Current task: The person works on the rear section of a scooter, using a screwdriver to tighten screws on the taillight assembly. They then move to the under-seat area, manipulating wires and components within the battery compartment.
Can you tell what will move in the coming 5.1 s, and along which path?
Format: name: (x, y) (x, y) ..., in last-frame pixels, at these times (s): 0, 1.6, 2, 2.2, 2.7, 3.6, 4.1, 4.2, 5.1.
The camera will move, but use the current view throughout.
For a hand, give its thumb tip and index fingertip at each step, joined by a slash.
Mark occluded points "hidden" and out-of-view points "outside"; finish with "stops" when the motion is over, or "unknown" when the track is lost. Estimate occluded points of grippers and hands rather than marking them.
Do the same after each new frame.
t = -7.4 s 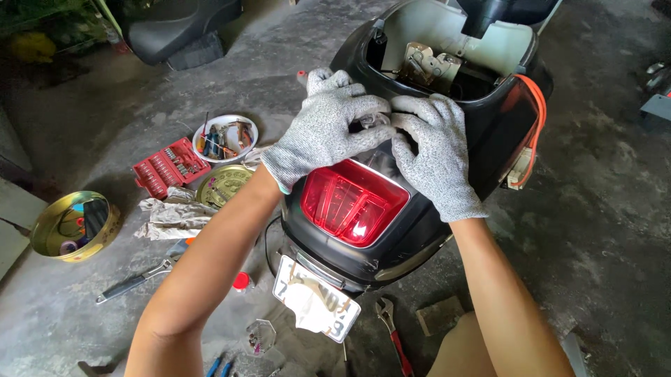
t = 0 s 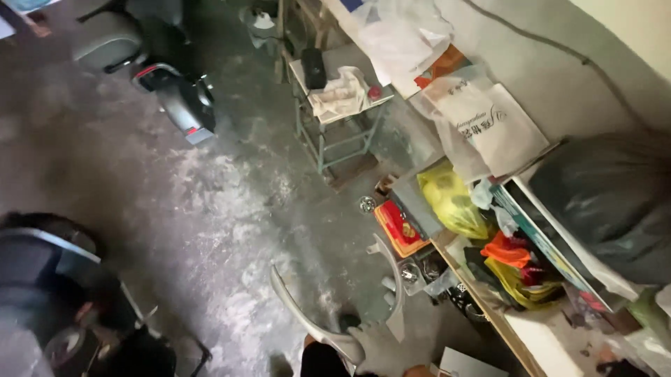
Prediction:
silver curved grab rail: (351, 343) (336, 207) (361, 214) (361, 214) (361, 214) hidden hidden hidden hidden
right hand: (356, 370)/(349, 331) (337, 205)/(340, 192) (364, 212)/(363, 211) (363, 208)/(362, 207) (200, 360)/outside outside outside outside outside

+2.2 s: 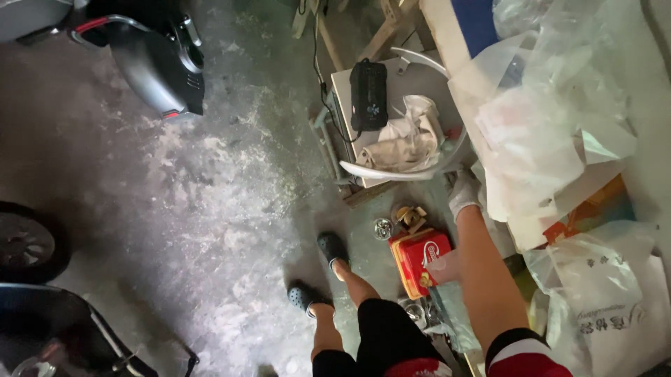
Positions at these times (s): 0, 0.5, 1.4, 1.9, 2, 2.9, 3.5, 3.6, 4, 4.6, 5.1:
right hand: (458, 165)/(455, 162) outside unknown

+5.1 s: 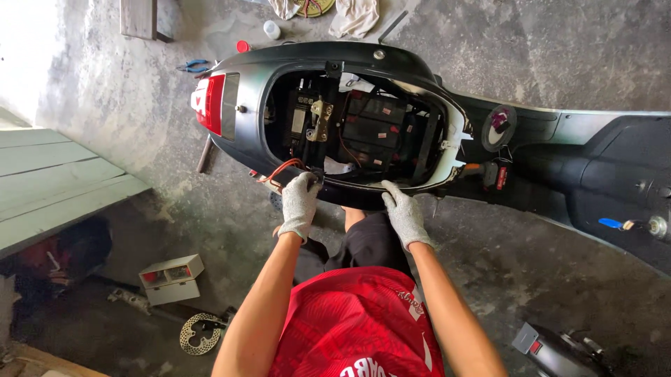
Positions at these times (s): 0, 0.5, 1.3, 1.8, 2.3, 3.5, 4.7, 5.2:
left hand: (320, 186)/(314, 179) (319, 183)/(316, 177) (316, 184)/(313, 178) (309, 183)/(308, 175) (314, 183)/(309, 185) (313, 175)/(313, 183) (309, 181)/(309, 181) (333, 81)/(329, 76)
right hand: (383, 195)/(384, 183) (382, 195)/(382, 183) (370, 194)/(374, 177) (314, 184)/(316, 175) (319, 182)/(316, 175) (382, 195)/(389, 180) (389, 194)/(391, 175) (418, 175)/(423, 157)

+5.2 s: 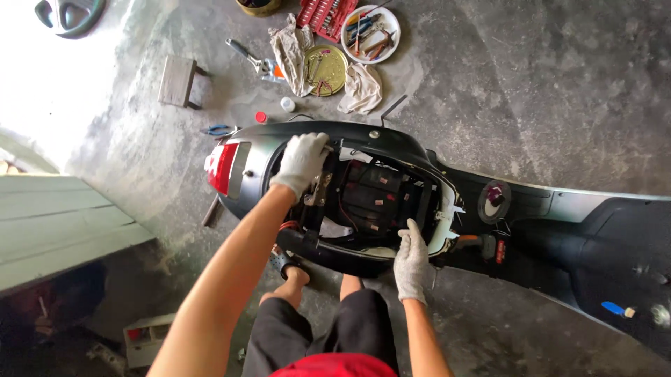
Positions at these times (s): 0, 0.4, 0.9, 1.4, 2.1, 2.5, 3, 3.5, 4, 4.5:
left hand: (326, 150)/(322, 146) (334, 141)/(329, 140) (330, 140)/(335, 138) (329, 146)/(337, 142) (332, 140)/(338, 133) (338, 140)/(334, 136) (336, 142)/(329, 138) (338, 142)/(334, 140) stops

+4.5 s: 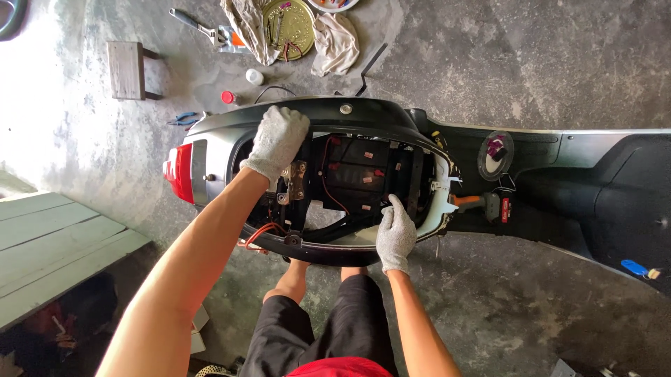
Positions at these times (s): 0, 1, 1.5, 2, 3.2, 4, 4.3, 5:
left hand: (298, 130)/(297, 126) (305, 282)/(312, 276) (275, 306)/(284, 302) (285, 293)/(291, 299) (245, 298)/(255, 298) (237, 305)/(250, 299) stops
right hand: (389, 210)/(392, 196) (334, 269)/(324, 264) (281, 325)/(288, 301) (271, 330)/(273, 315) (290, 250)/(293, 244) (292, 249)/(298, 246) (292, 244)/(300, 242) (290, 236)/(310, 241)

